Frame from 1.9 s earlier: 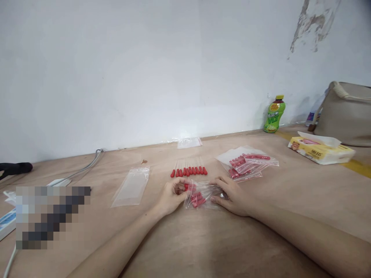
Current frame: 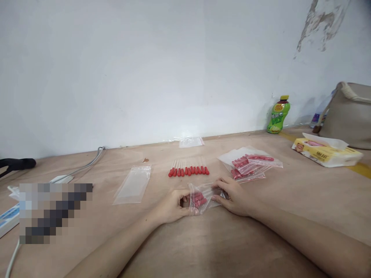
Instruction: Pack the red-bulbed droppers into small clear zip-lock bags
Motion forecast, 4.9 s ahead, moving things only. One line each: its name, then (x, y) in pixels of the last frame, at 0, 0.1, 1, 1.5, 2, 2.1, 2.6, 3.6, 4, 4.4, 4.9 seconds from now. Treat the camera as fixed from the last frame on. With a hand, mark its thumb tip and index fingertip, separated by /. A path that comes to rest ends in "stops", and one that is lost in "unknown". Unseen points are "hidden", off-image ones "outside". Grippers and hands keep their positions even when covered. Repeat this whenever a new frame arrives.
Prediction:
bunch of red-bulbed droppers: hidden hidden (197, 193) (158, 168) (174, 165) (176, 165) (161, 165) (167, 171) (167, 171) (167, 171) hidden
red-bulbed dropper: hidden hidden hidden (193, 206) (193, 206) (193, 206) (193, 206) (193, 206) (186, 202) (153, 160) (169, 169)
left hand: (201, 212)/(203, 197) (202, 211)/(202, 198) (189, 194)/(198, 189) (154, 167)/(155, 166) (173, 168)/(177, 167) (176, 170)/(179, 170) (163, 164)/(163, 164) (178, 192)/(177, 192) (177, 204)/(179, 203) (149, 166)/(149, 165) (169, 172)/(168, 171)

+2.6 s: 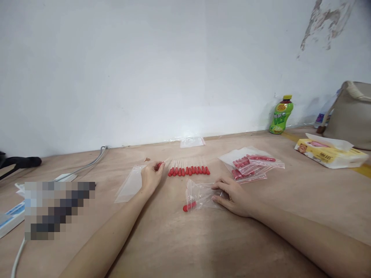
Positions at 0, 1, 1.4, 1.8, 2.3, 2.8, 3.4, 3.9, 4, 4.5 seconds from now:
bunch of red-bulbed droppers: (162, 164) (168, 171) (168, 171) (168, 171) hidden hidden hidden hidden hidden hidden
red-bulbed dropper: (194, 205) (194, 205) (187, 202) (154, 159) (170, 168) (169, 170) (169, 170) (169, 170) (169, 170) hidden
left hand: (164, 163)/(164, 163) (178, 191)/(177, 191) (178, 203)/(179, 202) (150, 166)/(151, 165) (170, 171)/(169, 170) (191, 201)/(196, 185) (180, 197)/(182, 182) (189, 209)/(182, 211) (184, 206)/(172, 212) (183, 192)/(179, 193)
right hand: (215, 197)/(211, 191) (216, 196)/(208, 190) (216, 197)/(208, 190) (215, 197)/(208, 189) (215, 197)/(208, 190) (214, 203)/(207, 190) (216, 211)/(209, 187) (216, 208)/(208, 186) (216, 208)/(208, 186) (223, 183)/(218, 174)

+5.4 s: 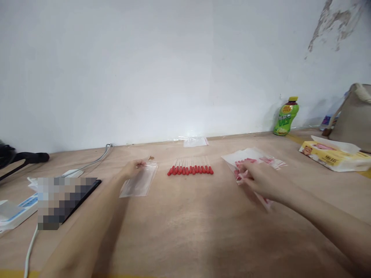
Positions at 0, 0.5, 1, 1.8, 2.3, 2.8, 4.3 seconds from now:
clear zip-lock bag: (257, 188) (219, 215) (214, 211) (214, 204) (214, 201) (211, 198) (210, 197)
bunch of red-bulbed droppers: hidden hidden hidden hidden hidden (205, 203) (155, 159)
left hand: (146, 167)/(146, 166) (192, 193)/(192, 187) (199, 194)/(198, 185) (194, 195)/(194, 182) (191, 195)/(199, 198) (199, 196)/(205, 192) (155, 162)/(158, 161)
right hand: (246, 177)/(243, 176) (196, 192)/(198, 183) (199, 188)/(197, 180) (200, 193)/(195, 174) (205, 182)/(201, 172) (217, 202)/(213, 193) (219, 200)/(215, 192)

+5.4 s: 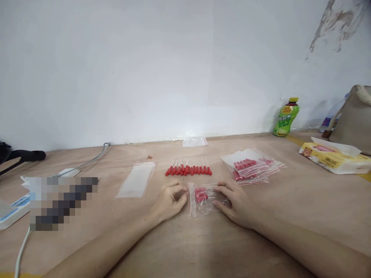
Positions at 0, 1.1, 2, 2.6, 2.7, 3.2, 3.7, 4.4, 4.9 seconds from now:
bunch of red-bulbed droppers: (205, 195) (204, 194) (188, 188) (191, 164) (192, 165) (192, 167) stops
left hand: (187, 190)/(191, 191) (200, 199)/(203, 194) (183, 189)/(187, 185) (191, 167)/(197, 165) (194, 168)/(198, 168) (196, 203)/(203, 189) (197, 167)/(198, 166) (188, 220)/(198, 199) (187, 198)/(185, 190)
right hand: (217, 202)/(213, 192) (218, 201)/(211, 190) (217, 207)/(209, 187) (218, 207)/(209, 188) (217, 207)/(209, 188) (218, 209)/(210, 187) (217, 212)/(209, 191) (217, 214)/(209, 192) (238, 171)/(238, 163)

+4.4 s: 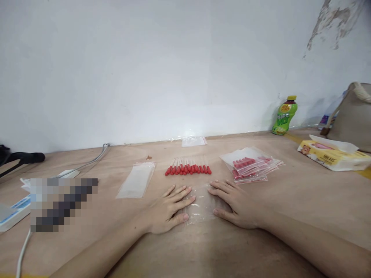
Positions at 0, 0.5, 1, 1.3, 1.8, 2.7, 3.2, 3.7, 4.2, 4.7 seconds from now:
clear zip-lock bag: (206, 203) (208, 204) (151, 163) (142, 173) stops
clear zip-lock bag: (241, 161) (241, 161) (238, 163) (241, 162) (192, 198) (182, 202) (182, 204) (182, 205) (182, 206) (183, 209)
left hand: (188, 219)/(197, 199) (187, 197)/(185, 190) (141, 170)/(140, 170) (132, 175)/(131, 174) (173, 200)/(178, 196) (200, 201)/(208, 199) (200, 200)/(206, 198) (199, 197)/(205, 197) (198, 194)/(205, 196) (198, 192)/(202, 196)
right hand: (217, 213)/(208, 192) (237, 169)/(238, 162) (247, 167)/(245, 166) (250, 160)/(245, 157) (215, 207)/(204, 206) (204, 200)/(206, 203) (204, 201)/(205, 204) (204, 203)/(205, 205) (203, 203)/(203, 204) (205, 197)/(205, 200)

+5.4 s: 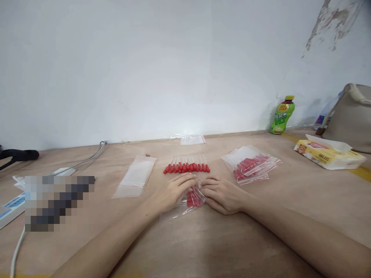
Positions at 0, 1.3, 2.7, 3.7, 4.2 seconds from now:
clear zip-lock bag: (185, 202) (192, 193) stops
bunch of red-bulbed droppers: (192, 195) (210, 171) (201, 165) stops
left hand: (189, 189)/(196, 181) (195, 205)/(194, 179) (195, 202)/(194, 179) stops
right hand: (207, 199)/(200, 198) (215, 169)/(213, 166) (204, 198)/(200, 194) (199, 189)/(198, 189) (203, 204)/(198, 197)

